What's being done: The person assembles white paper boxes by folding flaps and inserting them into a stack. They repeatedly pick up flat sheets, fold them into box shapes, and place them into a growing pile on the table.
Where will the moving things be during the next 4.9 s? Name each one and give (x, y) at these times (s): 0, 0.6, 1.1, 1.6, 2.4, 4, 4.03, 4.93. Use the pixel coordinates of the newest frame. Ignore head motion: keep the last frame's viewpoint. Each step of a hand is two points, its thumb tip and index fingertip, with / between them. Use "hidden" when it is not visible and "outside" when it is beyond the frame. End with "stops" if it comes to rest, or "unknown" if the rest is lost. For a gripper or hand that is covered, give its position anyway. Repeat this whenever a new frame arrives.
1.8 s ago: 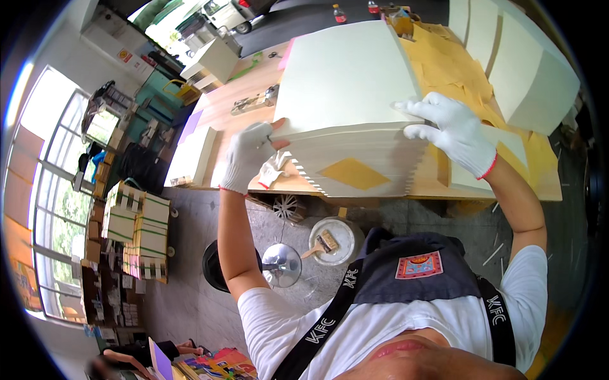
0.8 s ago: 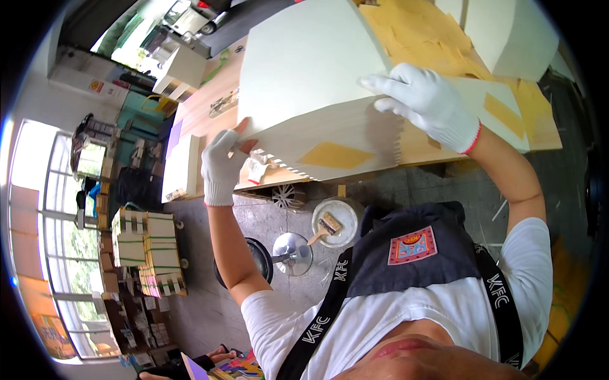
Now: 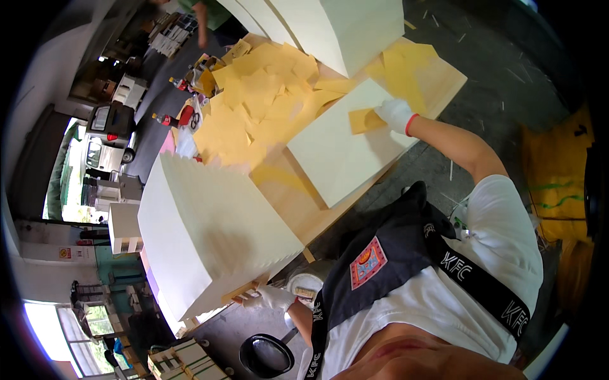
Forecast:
bundle of white sheets: (347, 144) (347, 144) (359, 133) (362, 116) (363, 116) (365, 118) (366, 123) (359, 132)
yellow paper strip: (366, 120) (347, 68) hidden hidden hidden hidden hidden hidden
left hand: (251, 283)/(236, 296) (355, 239)/(348, 231) (351, 114)/(338, 102) (343, 130)/(337, 113) (355, 140)/(347, 125) (353, 132)/(350, 122) (353, 132)/(350, 123) (336, 134)/(337, 124)
right hand: (388, 123)/(383, 110) (359, 80)/(360, 84) (377, 120)/(379, 102) (391, 118)/(380, 102) (390, 103)/(385, 95) (389, 117)/(380, 102) (388, 112)/(379, 97) (375, 90)/(370, 95)

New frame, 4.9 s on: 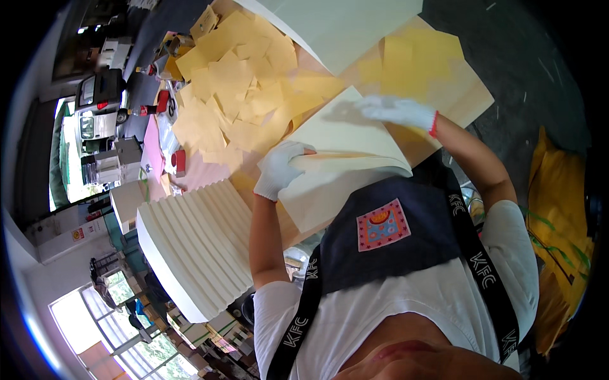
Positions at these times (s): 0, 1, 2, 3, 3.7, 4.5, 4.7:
bundle of white sheets: (333, 176) (328, 158) (328, 156) (222, 224) (186, 226) (196, 233) (156, 272)
left hand: (309, 169)/(312, 153) (354, 195)/(320, 157) (361, 184)/(351, 165) (235, 246)/(231, 242) (200, 260)/(195, 248) (201, 321)/(159, 324) (158, 337)/(142, 327)
right hand: (365, 115)/(359, 111) (369, 121)/(351, 125) (358, 126)/(351, 128) (305, 230)/(295, 193) (302, 226)/(294, 191) (221, 292)/(195, 253) (159, 299)/(139, 283)

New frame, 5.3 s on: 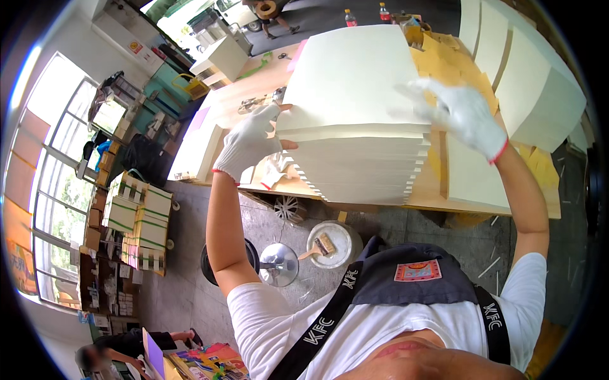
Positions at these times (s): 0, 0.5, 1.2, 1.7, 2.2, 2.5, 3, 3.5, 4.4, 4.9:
bundle of white sheets: (352, 84) (360, 86) (357, 86) (350, 66) stops
bundle of white sheets: (474, 176) (474, 176) (474, 176) (474, 176) (474, 176) (474, 176) (485, 179) (489, 180) (488, 188) (486, 184)
left hand: (296, 141)/(287, 110) (290, 145)/(284, 121) (287, 145)/(277, 130) (295, 147)/(282, 117) (478, 202)/(484, 190) (489, 186)/(492, 176) (490, 153)/(487, 166) (497, 155)/(494, 164) (494, 158)/(492, 165) (488, 157)/(493, 156)
right hand: (416, 109)/(416, 85) (417, 143)/(404, 111) (417, 144)/(403, 113) (405, 150)/(402, 120) (510, 175)/(515, 173) (508, 177)/(514, 175) (515, 192)/(513, 175) (513, 192)/(515, 173) (512, 197)/(514, 177) (518, 187)/(513, 174)

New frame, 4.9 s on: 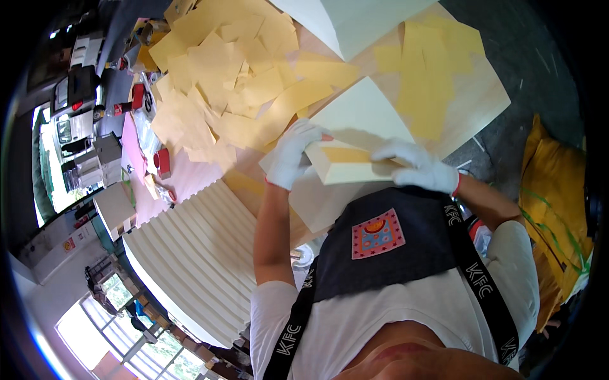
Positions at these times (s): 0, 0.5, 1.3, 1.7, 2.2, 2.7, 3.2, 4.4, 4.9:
bundle of white sheets: (347, 174) (340, 187) (344, 159) (328, 167) (231, 225) (215, 231) (182, 289) (168, 276) (175, 299)
yellow paper strip: (348, 155) (383, 210) (439, 66) hidden hidden hidden hidden hidden hidden
left hand: (323, 149)/(330, 138) (327, 174)/(331, 164) (382, 208)/(363, 165) (376, 185)/(358, 168) (245, 252)/(232, 244) (226, 266)/(215, 258) (247, 362)/(216, 353) (190, 320)/(176, 312) (200, 320)/(190, 315)
right hand: (387, 180)/(374, 150) (392, 194)/(390, 171) (384, 120)/(361, 124) (372, 123)/(349, 118) (301, 194)/(297, 180) (301, 202)/(292, 187) (286, 262)/(272, 276) (180, 324)/(172, 304) (224, 335)/(206, 327)

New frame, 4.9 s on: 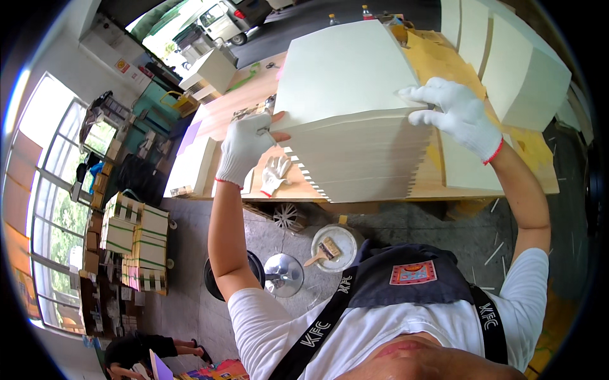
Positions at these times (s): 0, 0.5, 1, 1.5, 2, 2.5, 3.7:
bundle of white sheets: (466, 166) (466, 166) (466, 166) (466, 166) (529, 145) (566, 117) (360, 66)
left hand: (284, 138)/(277, 124) (281, 141)/(274, 121) (271, 142)/(267, 115) (436, 184)/(429, 177) (458, 170)/(458, 170) (507, 168)/(504, 155) (281, 128)/(279, 105)
right hand: (415, 118)/(406, 94) (417, 121)/(407, 103) (406, 128)/(401, 107) (469, 201)/(461, 211) (486, 190)/(470, 202) (500, 168)/(492, 160) (423, 104)/(410, 75)

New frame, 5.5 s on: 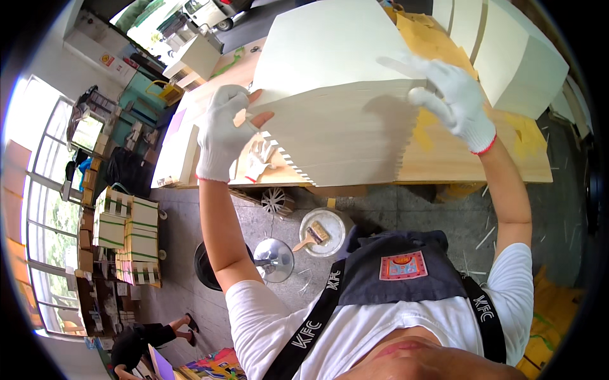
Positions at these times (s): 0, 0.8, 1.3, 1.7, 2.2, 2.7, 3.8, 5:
tall stack of white paper bundles: (338, 114) (338, 114) (343, 117) (358, 101) (291, 116) (278, 99) stops
bundle of white sheets: (328, 52) (346, 53) (333, 75) (348, 34) (274, 63) (246, 50) stops
pile of yellow paper strips: (433, 46) (433, 46) (433, 46) (433, 46) (433, 46) (433, 46) (457, 46) (430, 43)
left hand: (267, 114)/(252, 111) (335, 112)/(311, 83) (411, 173)/(366, 178) (380, 174)/(369, 171) (346, 168)/(313, 182) (367, 189)/(337, 180) (445, 124)/(452, 111) (420, 109)/(422, 93)
right hand: (417, 79)/(400, 56) (422, 42)/(395, 28) (417, 102)/(413, 104) (430, 97)/(428, 97) (333, 119)/(328, 114) (348, 120)/(344, 113) (464, 134)/(464, 118) (433, 105)/(427, 94)

